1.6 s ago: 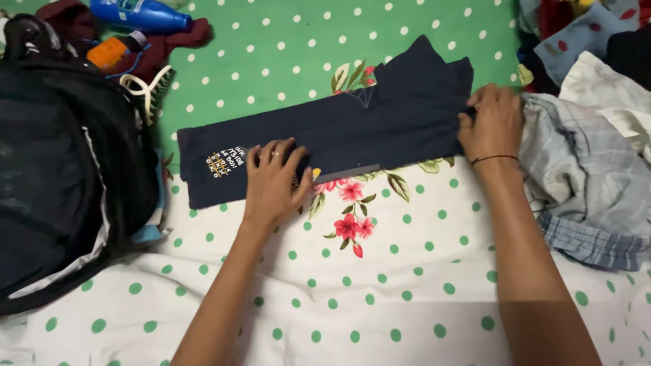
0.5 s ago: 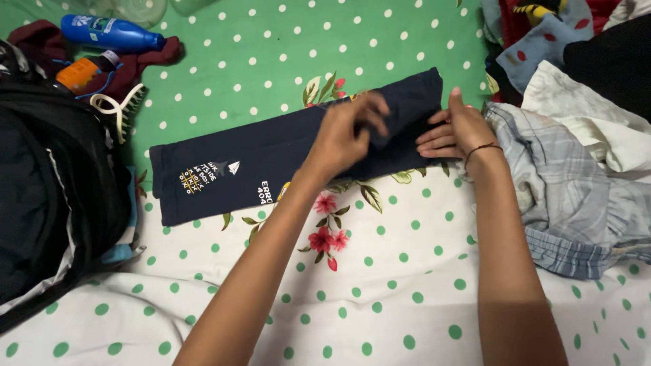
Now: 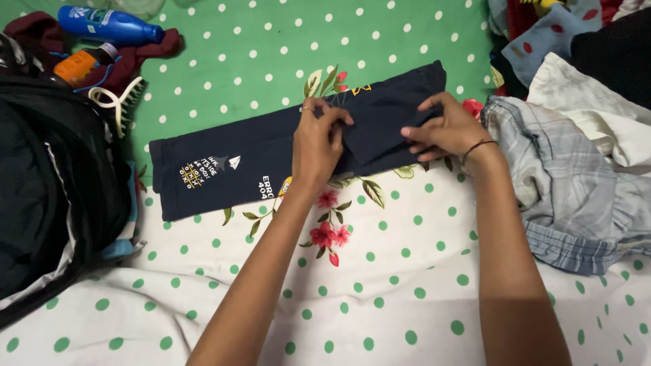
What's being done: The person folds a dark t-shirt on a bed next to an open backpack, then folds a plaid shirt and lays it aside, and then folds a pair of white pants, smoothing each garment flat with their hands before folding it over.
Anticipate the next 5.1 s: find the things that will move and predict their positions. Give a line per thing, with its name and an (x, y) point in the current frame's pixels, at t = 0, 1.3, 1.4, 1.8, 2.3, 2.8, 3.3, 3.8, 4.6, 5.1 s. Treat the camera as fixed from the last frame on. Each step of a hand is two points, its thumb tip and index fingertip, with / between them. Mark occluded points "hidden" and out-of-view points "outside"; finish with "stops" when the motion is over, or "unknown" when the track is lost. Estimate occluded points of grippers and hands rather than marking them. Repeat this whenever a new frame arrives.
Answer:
navy printed t-shirt: (300, 147) (302, 143) (301, 143) (301, 142) (295, 140) (300, 143) (297, 146) (299, 142) (232, 178) (269, 163)
left hand: (337, 132)/(345, 122) (353, 149)/(345, 98) (349, 153)/(337, 105) (356, 143)/(345, 106) (228, 166)/(201, 145) (170, 183)/(156, 192) (168, 181)/(151, 182) (188, 168)/(177, 168) (115, 205)/(47, 193) (244, 220)/(202, 159)
right hand: (409, 134)/(424, 112) (451, 123)/(437, 119) (449, 119)/(439, 118) (356, 135)/(351, 103) (333, 142)/(339, 102) (307, 170)/(311, 133) (306, 171)/(307, 136) (303, 170)/(306, 133) (229, 211)/(248, 171) (248, 177)/(250, 170)

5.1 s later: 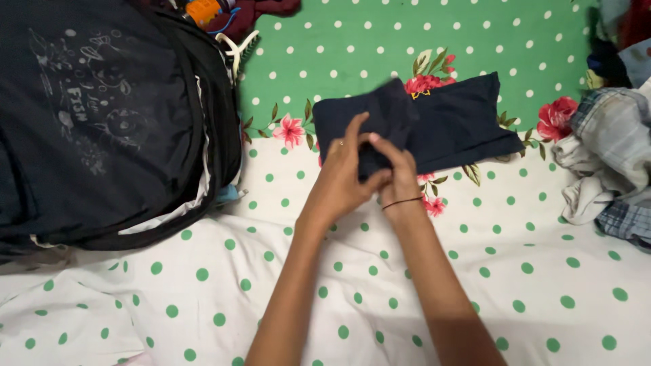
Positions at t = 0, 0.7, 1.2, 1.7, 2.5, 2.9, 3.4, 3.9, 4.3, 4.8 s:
navy printed t-shirt: (412, 127) (412, 127) (410, 127) (411, 127) (382, 174) (402, 179) (403, 172) (413, 171) (410, 171) (406, 170)
left hand: (386, 176)/(362, 113) (345, 167)/(356, 135) (340, 166)/(351, 130) (354, 152)/(338, 118) (324, 199)/(303, 184) (365, 188)/(337, 168) (380, 149)/(362, 141) (397, 139)/(382, 130) (415, 162)/(424, 134) (384, 171)/(341, 162)
right hand: (377, 140)/(371, 135) (405, 134)/(409, 128) (387, 123)/(403, 116) (367, 136)/(372, 105) (332, 203)/(320, 180) (367, 241)/(373, 199) (420, 175)/(419, 177) (457, 162)/(464, 167) (413, 168)/(438, 142) (420, 175)/(443, 152)

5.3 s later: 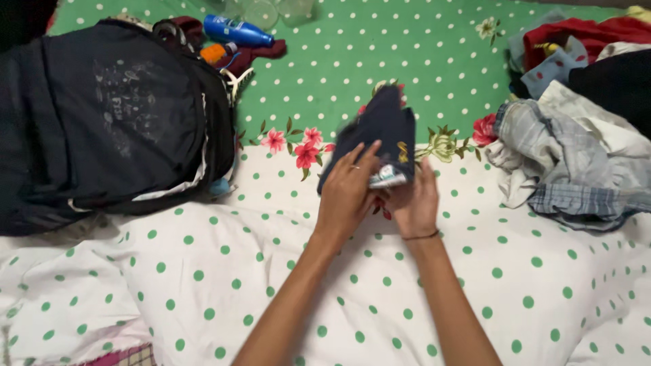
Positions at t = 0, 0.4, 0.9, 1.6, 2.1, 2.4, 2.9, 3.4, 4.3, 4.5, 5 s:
navy printed t-shirt: (374, 142) (364, 186) (369, 186) (369, 168) outside (351, 0) stops
blue plaid shorts: (565, 165) (565, 165) (565, 165) (565, 165) (565, 165) (565, 165) (565, 165) (528, 158) (489, 144) (422, 168) (347, 185)
left hand: (367, 191)/(374, 160) (360, 231)/(369, 212) (335, 175)/(324, 181) (340, 174)/(337, 166) (332, 1)/outside (335, 56)/(325, 17) (381, 87)/(383, 72) (513, 142)/(522, 134) (502, 178)/(503, 129) (432, 162)/(420, 120) (331, 206)/(314, 164)
right hand: (424, 160)/(391, 154) (397, 178)/(394, 184) (396, 176)/(406, 182) (384, 181)/(388, 175) (380, 12)/outside (361, 59)/(368, 26) (407, 98)/(409, 78) (596, 196)/(586, 154) (536, 150)/(561, 149) (474, 140)/(480, 138) (367, 190)/(376, 182)

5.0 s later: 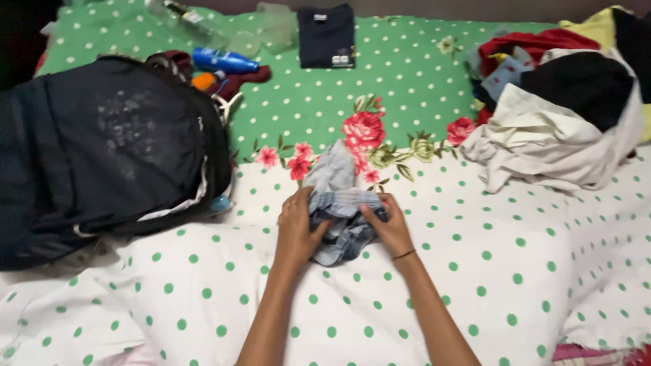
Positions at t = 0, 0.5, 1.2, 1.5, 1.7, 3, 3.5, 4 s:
left hand: (330, 224)/(310, 185) (340, 223)/(315, 193) (312, 199)/(316, 201) (314, 200)/(311, 211) (319, 205)/(315, 208) (284, 188)/(290, 192) (292, 190)/(293, 194) (304, 191)/(296, 193)
right hand: (362, 207)/(370, 199) (358, 213)/(367, 190) (386, 197)/(390, 191) (350, 228)/(345, 216) (334, 238)/(334, 213) (370, 209)/(371, 202) (411, 208)/(407, 200) (358, 224)/(356, 218)

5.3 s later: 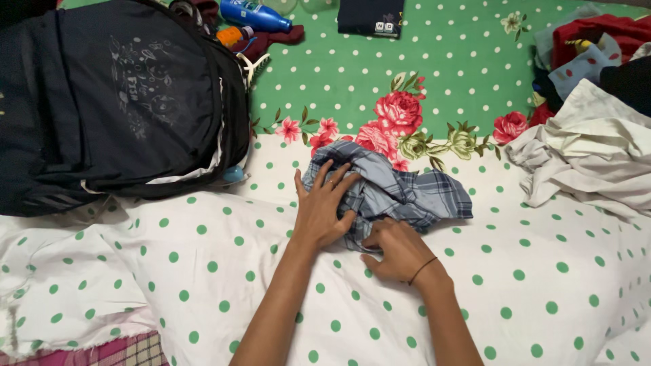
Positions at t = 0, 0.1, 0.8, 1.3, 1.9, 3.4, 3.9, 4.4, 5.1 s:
blue plaid shorts: (381, 193) (382, 191) (374, 182) (377, 180) (386, 183) (389, 185) (403, 191) (410, 195) (376, 155)
left hand: (354, 217)/(359, 174) (357, 213)/(360, 178) (327, 175)/(321, 169) (354, 197)/(360, 180) (358, 212)/(371, 185) (365, 195)/(368, 181) (354, 179)/(342, 157) (337, 178)/(341, 175) (298, 95)/(281, 69)
right hand: (369, 256)/(367, 246) (364, 237)/(367, 230) (423, 192)/(428, 189) (390, 202)/(393, 196) (443, 201)/(449, 180) (400, 192)/(408, 183) (489, 185)/(471, 182) (499, 183)/(501, 176) (513, 111)/(515, 91)

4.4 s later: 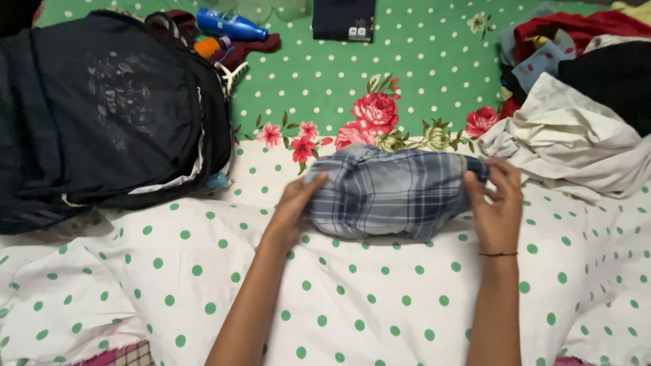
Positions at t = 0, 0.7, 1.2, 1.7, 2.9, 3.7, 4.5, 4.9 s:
blue plaid shorts: (389, 191) (352, 154) (338, 149) (335, 150) (350, 154) (387, 19) (345, 139) (342, 138)
left hand: (319, 179)/(323, 177) (272, 101)/(256, 77) (289, 168)/(262, 153) (283, 179)/(255, 168) (272, 184)/(272, 187) (274, 37)/(274, 30) (278, 190)/(269, 171) (307, 169)/(307, 146)
right hand: (469, 175)/(470, 168) (477, 106)/(478, 88) (390, 196)/(393, 190) (386, 181)/(382, 186) (447, 194)/(443, 189) (520, 31)/(512, 22) (426, 194)/(442, 183) (379, 171)/(385, 158)

